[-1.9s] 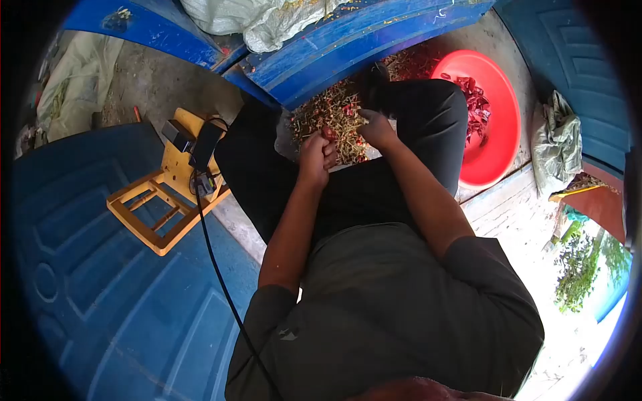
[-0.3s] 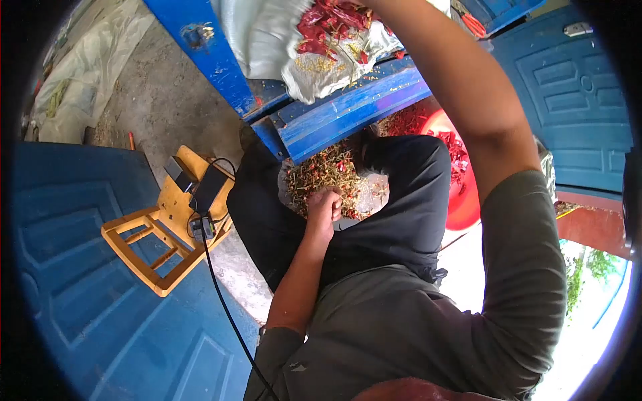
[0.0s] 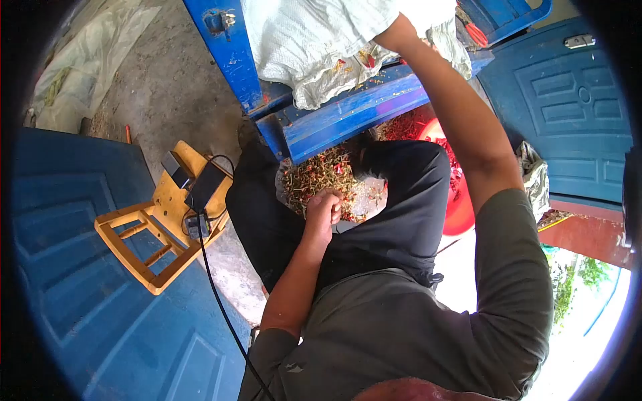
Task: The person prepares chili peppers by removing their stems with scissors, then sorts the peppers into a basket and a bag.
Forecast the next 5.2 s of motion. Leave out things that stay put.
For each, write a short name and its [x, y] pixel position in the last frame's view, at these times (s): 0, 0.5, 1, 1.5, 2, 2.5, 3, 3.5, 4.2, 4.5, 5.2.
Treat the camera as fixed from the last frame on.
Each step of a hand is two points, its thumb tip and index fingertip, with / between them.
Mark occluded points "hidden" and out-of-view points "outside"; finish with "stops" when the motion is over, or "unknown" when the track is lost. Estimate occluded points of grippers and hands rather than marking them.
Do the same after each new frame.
white woven sack: [326, 35] [336, 28] [336, 28] [336, 28] [333, 22] [333, 26] [338, 11] stops
dried red chili pepper: hidden [378, 66] [381, 61] [451, 112] hidden hidden hidden hidden hidden hidden hidden
dried red chili pepper: hidden hidden hidden hidden hidden hidden [384, 44] [388, 155] [340, 225] [340, 229] [329, 208]
right hand: [357, 24]/[350, 1] [395, 69]/[384, 62] [385, 64]/[389, 54] [451, 118]/[457, 104] [346, 42]/[362, 34] [353, 19]/[342, 2] [387, 54]/[387, 48] [406, 158]/[400, 151] [352, 220]/[344, 217] [349, 230]/[341, 224] [328, 199]/[328, 195]

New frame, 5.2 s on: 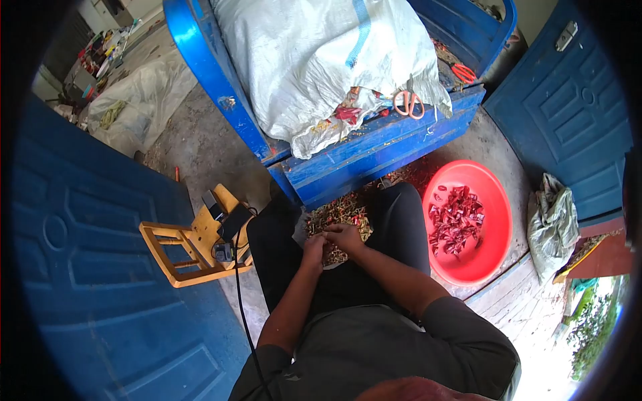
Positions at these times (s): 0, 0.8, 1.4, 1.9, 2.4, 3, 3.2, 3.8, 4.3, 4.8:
dried red chili pepper: [327, 241] [341, 228] [338, 223] [333, 224] [376, 201] hidden hidden hidden hidden hidden
dried red chili pepper: [347, 114] [347, 114] [347, 114] [347, 114] [347, 114] [345, 114] [347, 113] [359, 223] [336, 239] [346, 229]
left hand: [324, 236]/[329, 234] [337, 230]/[343, 228] [336, 228]/[338, 227] [332, 230]/[334, 231] [339, 229]/[340, 233] [333, 232]/[335, 235] [326, 230]/[328, 231] [335, 229]/[334, 235] [323, 227]/[327, 230] [326, 224]/[333, 227]
right hand: [325, 232]/[326, 230] [345, 213]/[343, 218] [359, 202]/[358, 204] [338, 225]/[335, 220] [389, 201]/[389, 195] [343, 123]/[346, 111] [333, 119]/[337, 111] [359, 219]/[355, 211] [323, 249]/[319, 238] [333, 226]/[334, 225]

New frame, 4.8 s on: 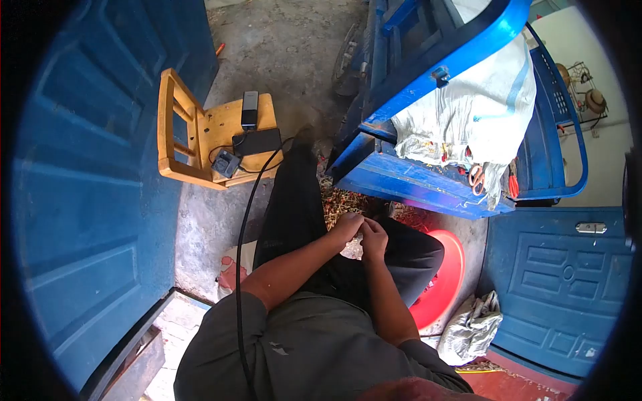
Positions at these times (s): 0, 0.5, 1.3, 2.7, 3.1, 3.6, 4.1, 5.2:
white woven sack: [471, 105] [471, 105] [471, 105] [471, 105] [471, 105] [471, 105] [454, 122] [472, 126]
dried red chili pepper: [361, 229] [370, 224] [365, 226] [353, 214] [350, 228] hidden hidden hidden
left hand: [361, 217]/[364, 223] [363, 216]/[367, 221] [359, 215]/[362, 220] [362, 217]/[366, 217] [365, 221]/[367, 222] [374, 229]/[374, 230] [363, 219]/[365, 220] [366, 224]/[366, 225]
right hand: [362, 222]/[361, 221] [371, 214]/[370, 215] [367, 216]/[366, 217] [389, 226]/[390, 218] [373, 226]/[374, 221] [461, 257]/[469, 252] [448, 84]/[448, 74] [456, 153]/[459, 146]

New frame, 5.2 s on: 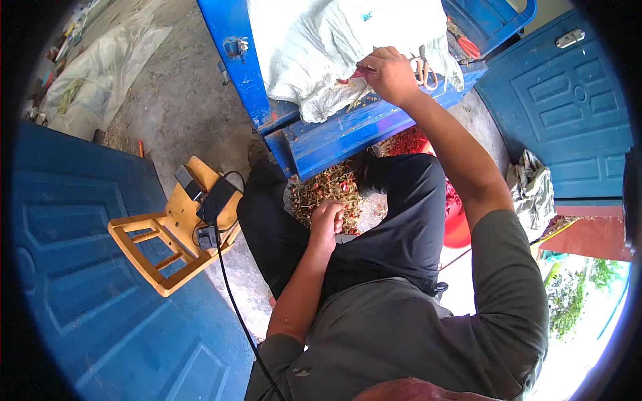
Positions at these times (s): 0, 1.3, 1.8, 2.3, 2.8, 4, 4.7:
dried red chili pepper: [359, 73] [357, 74] [369, 75] [365, 80] [373, 84] [370, 85] [378, 95]
right hand: [368, 74]/[364, 64] [364, 70]/[363, 67] [371, 68]/[369, 73] [370, 63]/[371, 77] [387, 69]/[378, 78] [366, 81]/[369, 69] [377, 76]/[381, 71]

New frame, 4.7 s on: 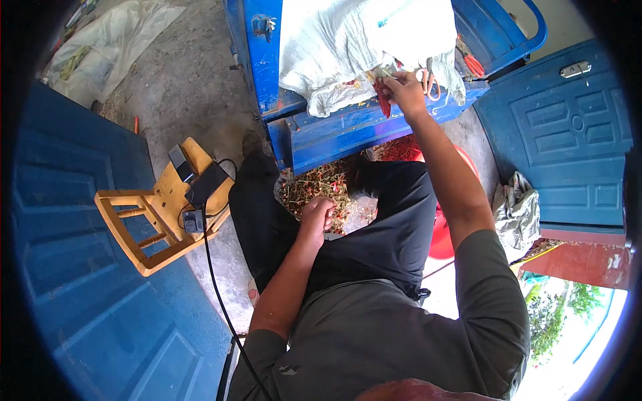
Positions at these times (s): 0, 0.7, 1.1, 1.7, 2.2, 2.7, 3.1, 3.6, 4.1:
right hand: [385, 80]/[389, 75] [391, 76]/[391, 72] [383, 74]/[380, 71] [380, 77]/[375, 74] [378, 71]/[372, 73] [392, 61]/[387, 71] [451, 116]/[447, 120] [376, 95]/[379, 84] [377, 99]/[378, 90]

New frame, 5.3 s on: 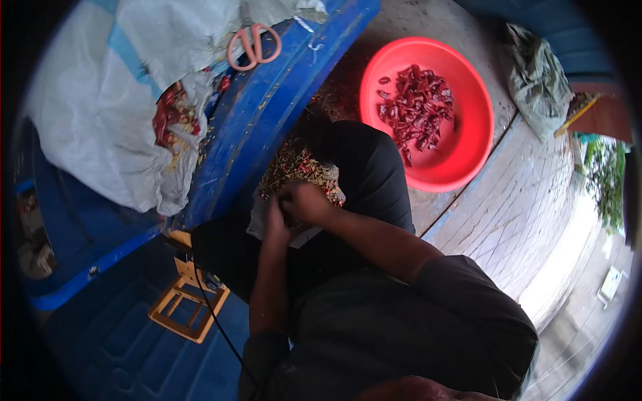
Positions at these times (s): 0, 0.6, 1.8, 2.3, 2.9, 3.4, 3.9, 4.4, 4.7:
white woven sack: [120, 100] [120, 100] [120, 100] [120, 100] [120, 100] [120, 100] [120, 100] [120, 100] [137, 114]
dried red chili pepper: hidden [273, 228] [272, 251] [268, 238] [264, 227] [258, 232] [265, 232] hidden hidden
left hand: [274, 193]/[287, 190] [265, 222]/[274, 222] [264, 242]/[272, 246] [260, 237]/[268, 239] [262, 232]/[266, 231] [257, 237]/[261, 233] [263, 237]/[268, 236] [266, 233]/[269, 234] [255, 242]/[258, 239]
right hand: [286, 205]/[282, 195] [272, 216]/[272, 211] [260, 241]/[267, 237] [260, 222]/[267, 227] [276, 194]/[285, 196] [270, 216]/[280, 210] [275, 217]/[274, 213] [224, 149]/[221, 133] [171, 122]/[165, 105]

